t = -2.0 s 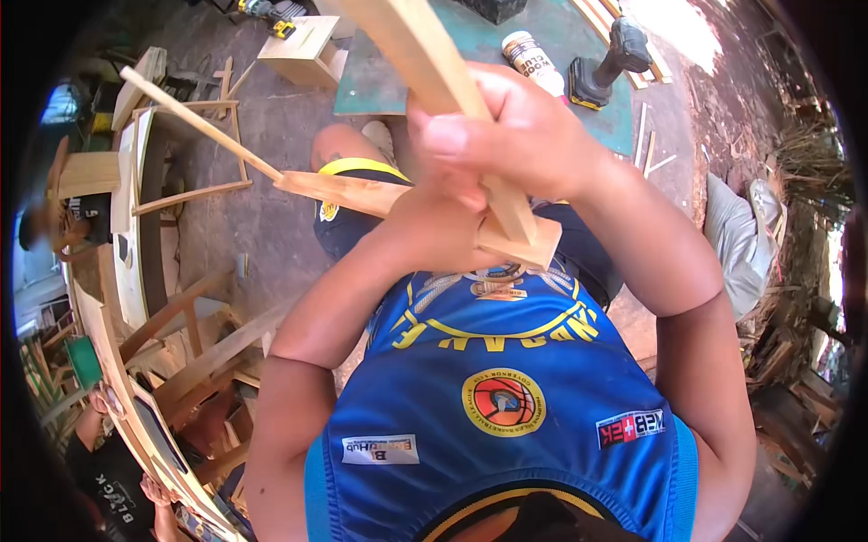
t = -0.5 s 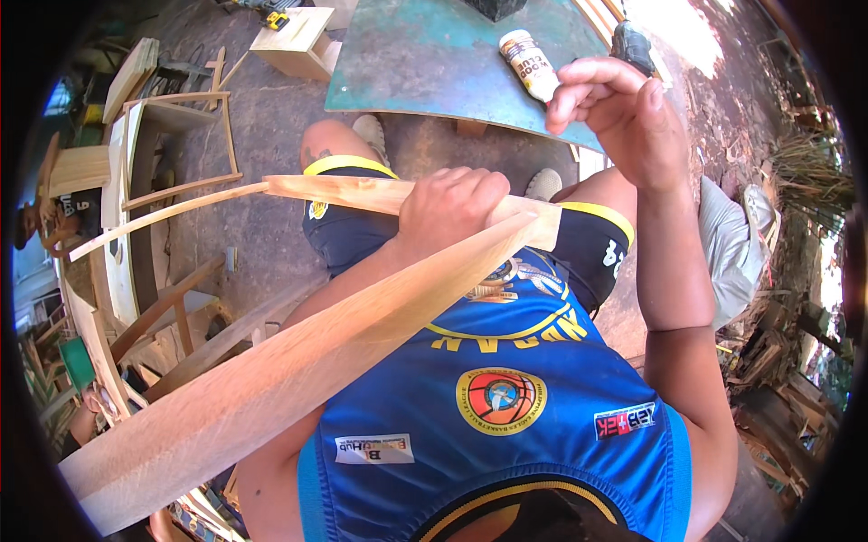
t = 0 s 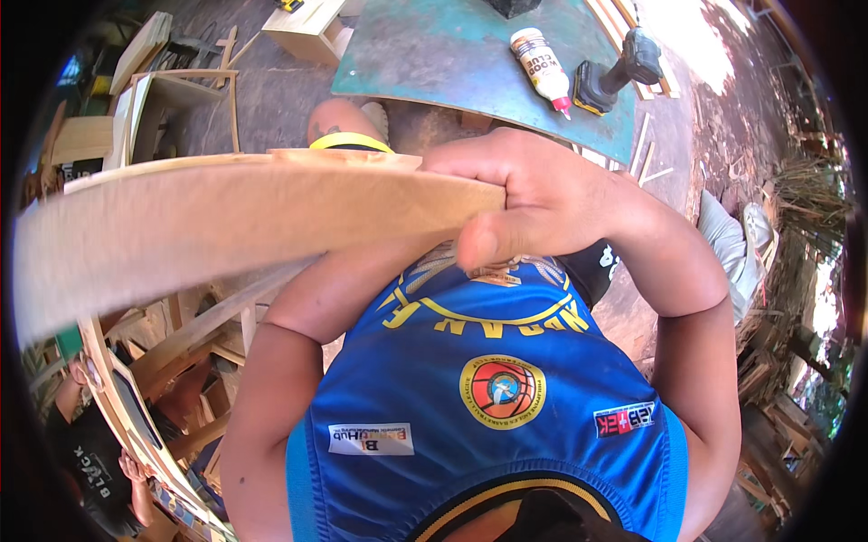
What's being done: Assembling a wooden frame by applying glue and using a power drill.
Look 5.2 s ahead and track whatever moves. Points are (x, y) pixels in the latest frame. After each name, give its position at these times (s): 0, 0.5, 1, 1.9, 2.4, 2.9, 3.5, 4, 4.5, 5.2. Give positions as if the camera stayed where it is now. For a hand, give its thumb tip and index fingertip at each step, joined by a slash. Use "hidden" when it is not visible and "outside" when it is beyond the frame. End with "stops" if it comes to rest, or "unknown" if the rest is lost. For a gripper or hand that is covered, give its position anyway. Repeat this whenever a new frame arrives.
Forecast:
U-shaped wooden frame: (373, 165) (383, 188) (374, 181) (323, 205) (326, 198) (338, 167) (331, 161) (342, 164) (343, 168) (313, 168)
left hand: (534, 195)/(508, 178) (537, 185)/(517, 166) (484, 223)/(466, 199) (406, 269)/(403, 249) (403, 255)/(397, 229) (444, 207)/(431, 188) (460, 199)/(452, 165) (454, 218)/(441, 196) (471, 218)/(459, 193) (427, 216)/(415, 194)
right hand: (472, 287)/(431, 212) (483, 269)/(468, 230) (525, 152)/(510, 160) (455, 273)/(414, 244) (490, 256)/(456, 178) (516, 154)/(498, 134) (498, 234)/(477, 181) (500, 158)/(506, 142) (481, 208)/(494, 186) (520, 135)/(530, 152)

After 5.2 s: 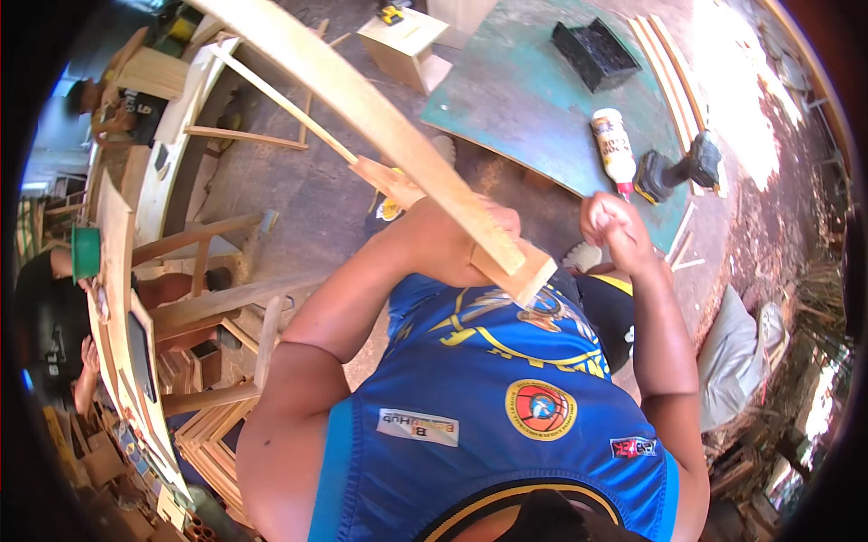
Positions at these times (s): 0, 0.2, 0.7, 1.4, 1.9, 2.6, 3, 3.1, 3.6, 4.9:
U-shaped wooden frame: (414, 196) (411, 200) (426, 206) (428, 133) (425, 88) (495, 120) (486, 151) (488, 156) (471, 161) (485, 172)
left hand: (505, 270)/(500, 247) (511, 262)/(501, 246) (509, 269)/(500, 247) (463, 166)/(461, 157) (463, 120)/(456, 112) (541, 161)/(535, 147) (518, 178)/(514, 168) (516, 184)/(513, 174) (504, 186)/(502, 178) (500, 186)/(510, 159)
right hand: (595, 217)/(598, 233) (593, 215)/(596, 237) (584, 198)/(584, 227) (554, 214)/(557, 202) (581, 209)/(577, 207) (611, 216)/(607, 234) (568, 214)/(578, 232) (568, 213)/(578, 231) (564, 221)/(567, 229) (564, 214)/(577, 221)

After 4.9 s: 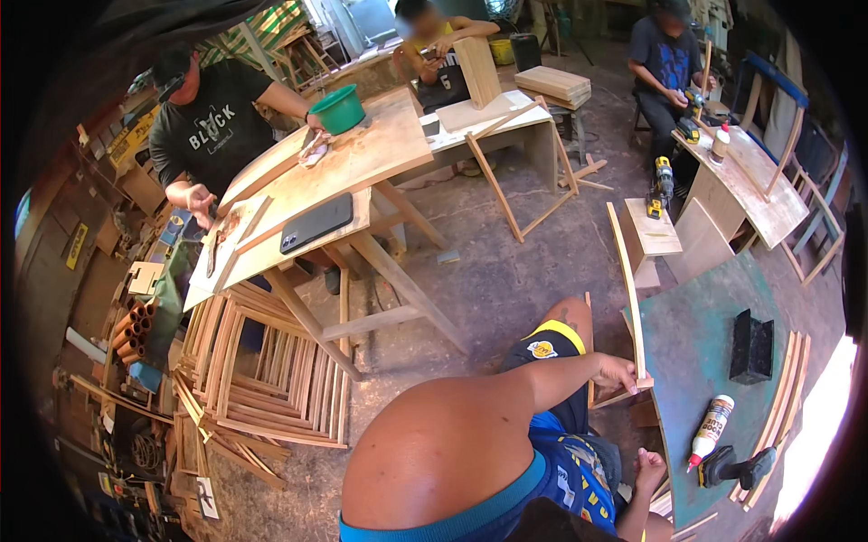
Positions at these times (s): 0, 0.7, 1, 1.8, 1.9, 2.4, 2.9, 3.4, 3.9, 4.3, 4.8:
U-shaped wooden frame: (631, 379) (625, 388) (625, 384) (632, 388) (632, 382) (628, 379) (628, 384) (621, 364) stops
black and yellow cordless drill: (735, 469) (735, 469) (735, 469) (735, 469) (735, 469) (735, 469) (740, 465) (675, 484) (640, 438) stops
left hand: (632, 396)/(650, 384) (641, 323)/(641, 340) (642, 320)/(639, 336) (645, 322)/(642, 338) (643, 319)/(639, 336) (637, 309)/(638, 334) (640, 310)/(639, 330) (624, 285)/(622, 308) stops
right hand: (642, 449)/(645, 460) (644, 450)/(643, 457) (642, 452)/(641, 458) (650, 458)/(649, 461) (646, 458)/(646, 458) (661, 456)/(664, 451) (735, 455)/(743, 460) (664, 471)/(671, 460) (621, 441)/(633, 422) (624, 437)/(635, 418) (617, 442)/(631, 418)

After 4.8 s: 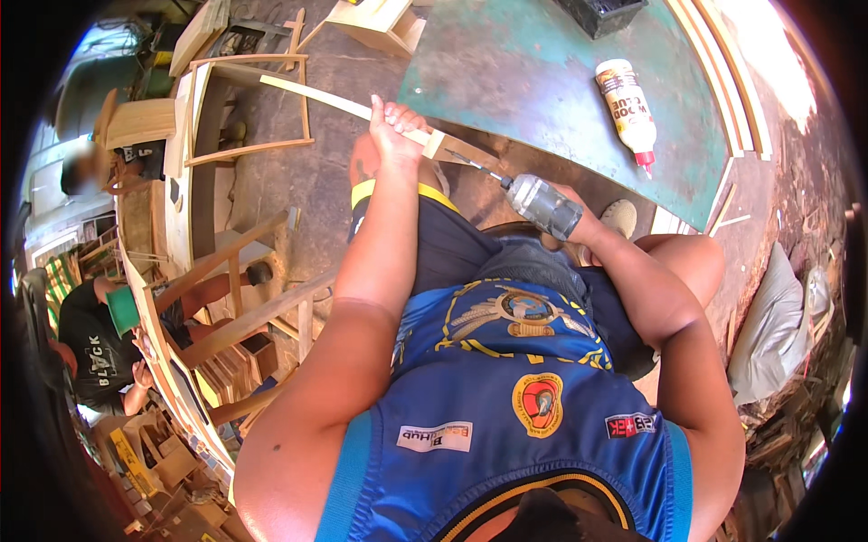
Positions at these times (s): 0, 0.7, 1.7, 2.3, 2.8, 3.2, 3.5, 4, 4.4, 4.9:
left hand: (369, 96)/(386, 117) (392, 100)/(393, 121) (398, 95)/(399, 116) (394, 94)/(399, 114) (395, 94)/(400, 113) (395, 92)/(401, 113) (398, 93)/(405, 111) (370, 93)/(393, 106) (373, 92)/(394, 111) (380, 91)/(395, 113)
right hand: (535, 224)/(521, 190) (533, 229)/(518, 196) (530, 213)/(518, 191) stops

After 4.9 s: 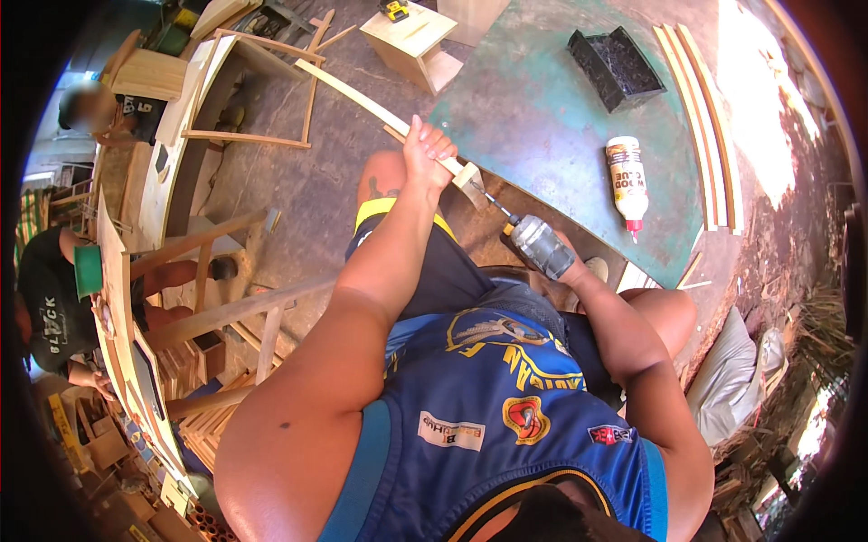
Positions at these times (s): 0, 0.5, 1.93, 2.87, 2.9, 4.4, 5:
U-shaped wooden frame: (471, 183) (454, 180) (510, 155) (529, 161) (535, 169) (600, 211) (581, 188)
black and yellow cordless drill: (541, 248) (577, 231) (701, 202) (708, 213) stops
left hand: (414, 114)/(423, 139) (390, 113)/(403, 136) (662, 225)/(651, 220) (568, 250)/(577, 228) (562, 242)/(569, 221) outside outside
right hand: (524, 253)/(516, 229) (558, 236)/(561, 210) (691, 204)/(704, 192) (661, 247)/(651, 255) (662, 247)/(652, 255) (730, 277)/(716, 267) (695, 226)/(704, 230)

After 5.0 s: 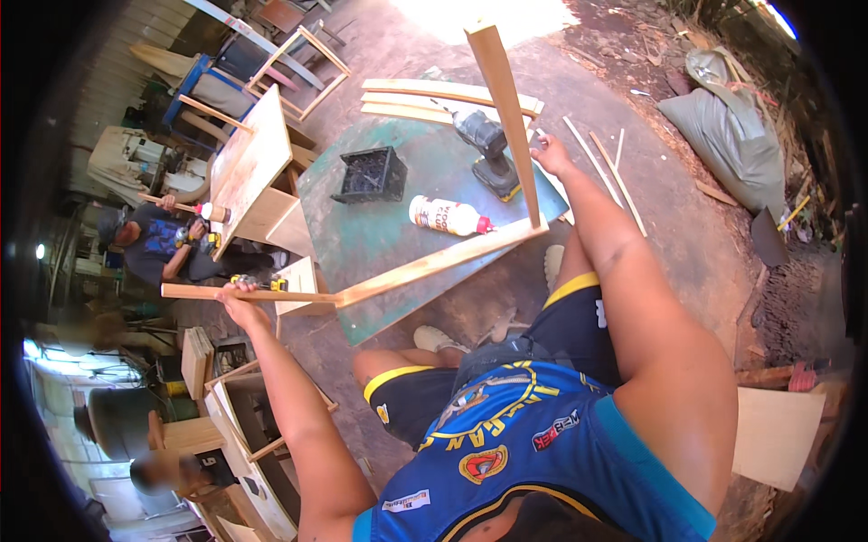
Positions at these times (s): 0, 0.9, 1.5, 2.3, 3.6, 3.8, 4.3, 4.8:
U-shaped wooden frame: (441, 260) (443, 265) (437, 263) (430, 265) (383, 328) (379, 332) (442, 275) (475, 258)
long wooden slat: (441, 118) (454, 126) (440, 124) (451, 122) (226, 195) (240, 176) (267, 142) (297, 117)
left hand: (213, 293)/(233, 286) (209, 310)/(231, 299) (214, 304)/(235, 293) (220, 302)/(238, 292) (182, 320)/(192, 296) (160, 343)/(159, 295) (163, 272)/(167, 254) (206, 119)/(217, 101)
right hand: (528, 151)/(539, 140) (508, 155)/(518, 146) (519, 135)/(518, 142) (527, 152)/(531, 136) (533, 107)/(519, 41) (494, 99)/(486, 30) (393, 106)/(402, 33) (420, 90)/(422, 26)

